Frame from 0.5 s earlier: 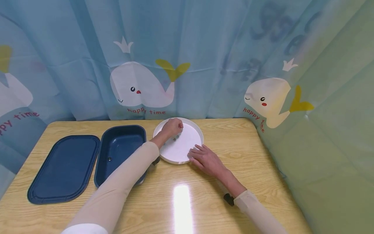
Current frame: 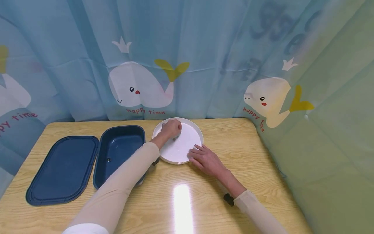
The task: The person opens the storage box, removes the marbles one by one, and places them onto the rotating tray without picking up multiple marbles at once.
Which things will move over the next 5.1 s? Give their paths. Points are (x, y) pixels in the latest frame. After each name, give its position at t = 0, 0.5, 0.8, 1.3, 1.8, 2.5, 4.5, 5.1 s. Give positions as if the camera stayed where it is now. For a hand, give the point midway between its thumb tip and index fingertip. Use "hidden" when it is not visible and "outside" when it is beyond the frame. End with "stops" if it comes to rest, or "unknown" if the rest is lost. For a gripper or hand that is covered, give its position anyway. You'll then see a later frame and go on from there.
left hand: (180, 130) (178, 131) (178, 130) (178, 124) (168, 130) (136, 144) (114, 155) (129, 146)

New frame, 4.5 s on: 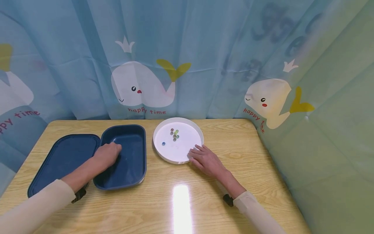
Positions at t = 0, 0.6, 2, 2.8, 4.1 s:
left hand: (116, 153) (131, 145) (169, 134) (180, 130) (183, 134)

